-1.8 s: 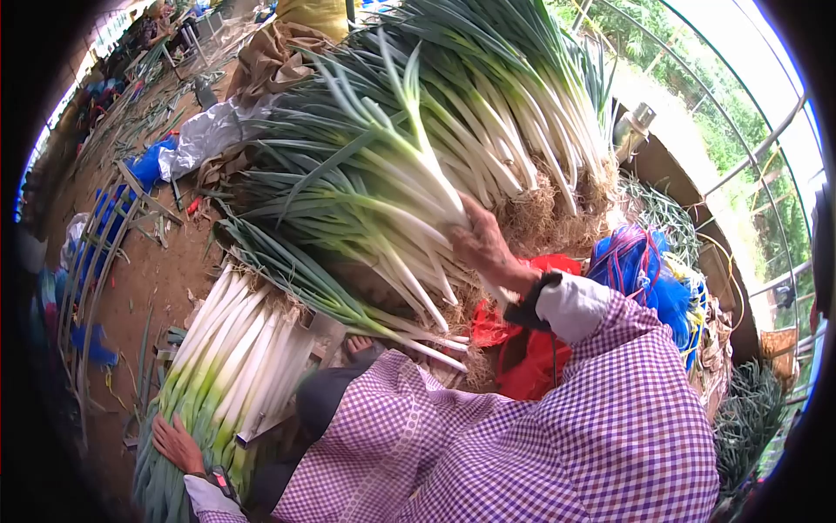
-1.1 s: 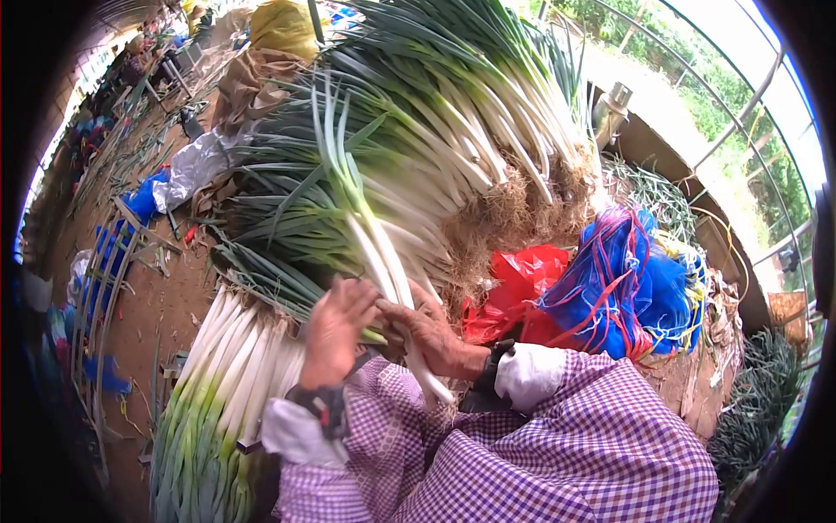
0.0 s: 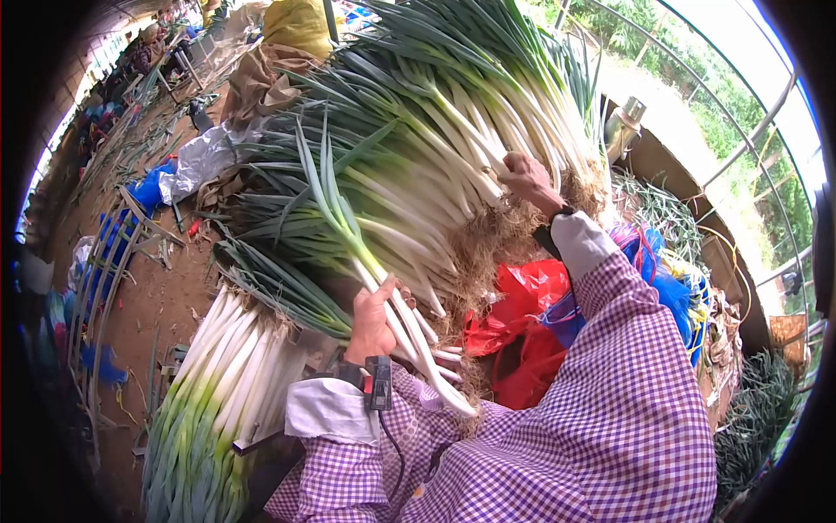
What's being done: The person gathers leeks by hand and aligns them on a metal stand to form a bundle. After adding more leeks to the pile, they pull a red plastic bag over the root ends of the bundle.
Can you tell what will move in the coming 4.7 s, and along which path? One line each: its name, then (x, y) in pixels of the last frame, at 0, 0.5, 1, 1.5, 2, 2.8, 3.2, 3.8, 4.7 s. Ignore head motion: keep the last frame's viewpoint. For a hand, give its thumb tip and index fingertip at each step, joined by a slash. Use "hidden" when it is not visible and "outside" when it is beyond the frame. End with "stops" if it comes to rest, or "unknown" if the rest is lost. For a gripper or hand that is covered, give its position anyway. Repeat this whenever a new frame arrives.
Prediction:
small bunch of leeks: (363, 261) (371, 260) (387, 278) (390, 291) (384, 292) (379, 313) (349, 335) (156, 450) (210, 441)
single leek: (457, 118) (423, 148) (394, 271) (399, 303) (383, 310) hidden hidden hidden hidden
left hand: (390, 274)/(391, 279) (397, 271)/(399, 275) (399, 278)/(412, 276) (393, 279)/(404, 276) (391, 280)/(400, 278) (366, 275)/(382, 270) (235, 302)/(268, 276) (126, 499)/(115, 480) (217, 503)/(228, 508)
right hand: (497, 175)/(507, 171) (472, 250)/(484, 239) (456, 370)/(460, 355) (450, 376)/(449, 352) (456, 378)/(453, 357) (476, 421)/(465, 384) (514, 425)/(500, 377) (227, 369)/(200, 357) (265, 361)/(244, 362)

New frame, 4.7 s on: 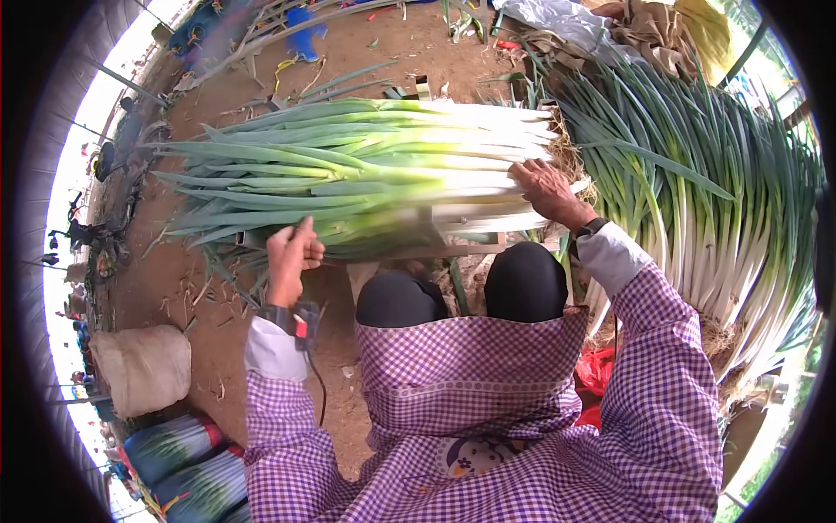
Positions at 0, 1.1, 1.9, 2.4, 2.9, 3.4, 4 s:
left hand: (311, 219)/(313, 234) (383, 172)/(376, 158) (382, 165)/(373, 159) (388, 166)/(378, 165) (389, 170)/(380, 147) stops
right hand: (524, 195)/(511, 174) (507, 199)/(506, 171) (502, 189)/(508, 175) (519, 180)/(519, 178) (516, 181)/(517, 181) (518, 159)/(519, 153) (512, 181)/(510, 173)

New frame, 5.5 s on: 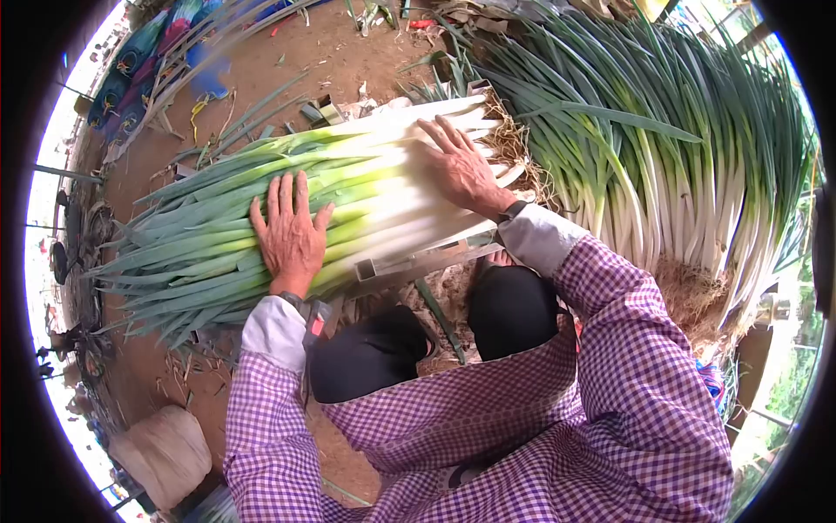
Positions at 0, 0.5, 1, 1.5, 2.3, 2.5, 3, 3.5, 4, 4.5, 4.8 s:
left hand: (325, 209)/(298, 174) (327, 207)/(302, 178) (328, 202)/(299, 173) (304, 145)/(299, 123) (311, 161)/(298, 139) (260, 177)/(246, 154) (249, 163)/(235, 152) (207, 193)/(201, 188) (213, 197)/(209, 190) (274, 191)/(267, 165) (293, 204)/(289, 174)
right hand: (419, 170)/(417, 143) (421, 172)/(420, 150) (422, 159)/(427, 121) (422, 157)/(430, 116) (421, 156)/(424, 120) stops

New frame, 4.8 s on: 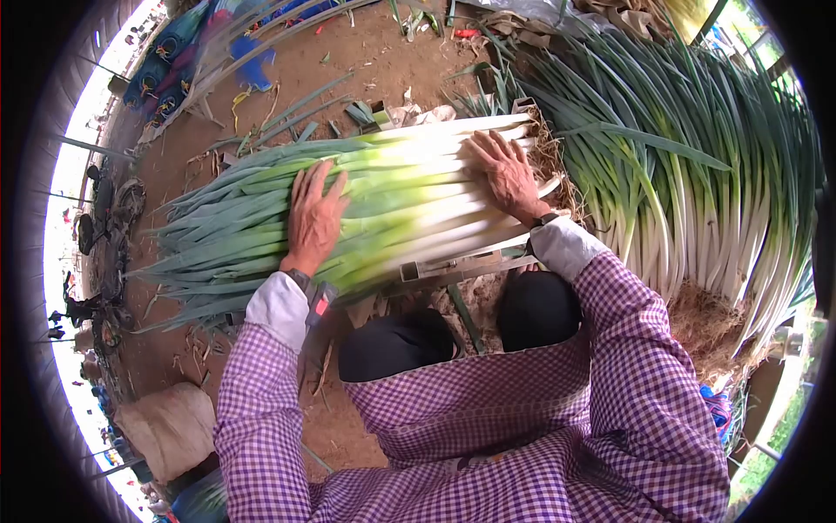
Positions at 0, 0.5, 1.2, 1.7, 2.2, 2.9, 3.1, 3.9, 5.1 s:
small bunch of thick leeks: hidden hidden hidden hidden hidden (571, 225) (571, 225) (559, 262) (556, 258)
left hand: (342, 202)/(342, 173) (349, 203)/(343, 173) (364, 208)/(341, 174) (368, 209)/(343, 173) (366, 205)/(342, 172) (376, 212)/(350, 174) (378, 212)/(351, 175) (371, 209)/(352, 173) (372, 208)/(352, 173)
right hand: (468, 169)/(469, 138) (475, 167)/(471, 134) (475, 171)/(481, 136) (486, 169)/(496, 133) (491, 187)/(509, 154) (497, 189)/(510, 160) (498, 189)/(512, 162) (585, 305)/(588, 300) (574, 318)/(579, 309)

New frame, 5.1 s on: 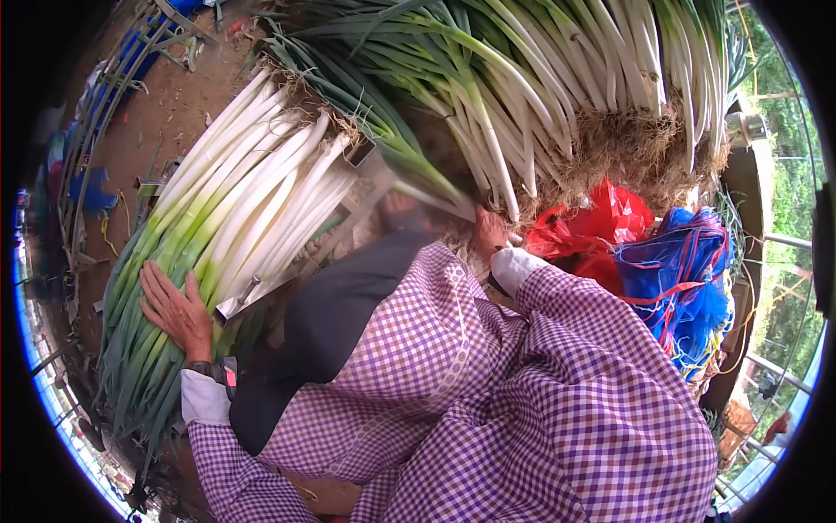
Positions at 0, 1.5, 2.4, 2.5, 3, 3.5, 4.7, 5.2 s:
small bunch of thick leeks: (421, 173) (493, 217) (534, 212) (537, 220) (56, 269) (192, 344) (217, 276) (212, 272)
left hand: (184, 272)/(149, 259) (493, 210)/(503, 218) (530, 184)/(546, 182) (518, 162)/(528, 144) unknown
right hand: (478, 222)/(477, 209) (567, 315)/(551, 313) (619, 389)/(602, 368) (626, 395)/(609, 369) (319, 390)/(279, 309) (243, 256)/(251, 240) (270, 238)/(238, 218) (247, 231)/(238, 217)

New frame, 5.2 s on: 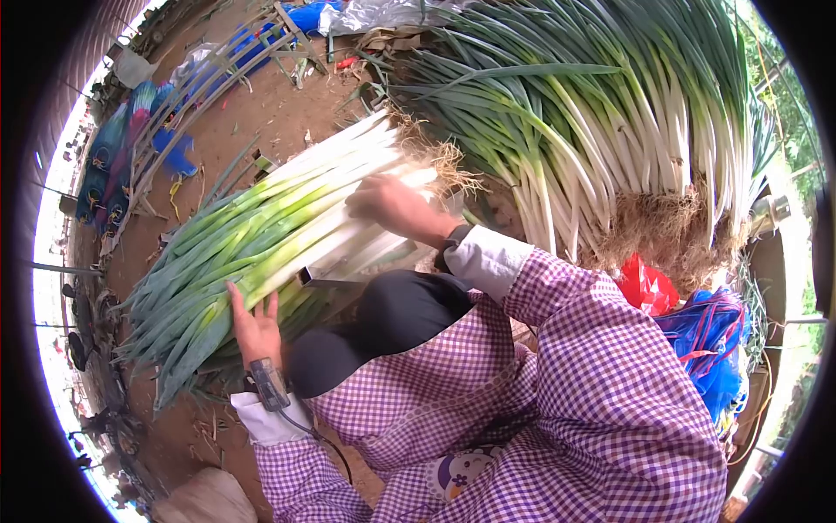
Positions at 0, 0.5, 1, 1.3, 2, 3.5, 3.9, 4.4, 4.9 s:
small bunch of thick leeks: (294, 251) (295, 251) (295, 251) (281, 264) (276, 280) (300, 252) stops
left hand: (230, 284)/(236, 278) (252, 292)/(242, 283) (257, 294)/(244, 288) (262, 293)/(252, 291) (268, 336)/(257, 336) (277, 276)/(265, 261) (277, 268)/(269, 254) stops
right hand: (356, 217)/(351, 206) (376, 225)/(366, 215) (399, 213)/(391, 207) (392, 217)/(386, 203) (350, 223)/(344, 208) (351, 228)/(344, 208) (354, 235)/(347, 203) (524, 181)/(523, 177) (507, 269)/(514, 257)

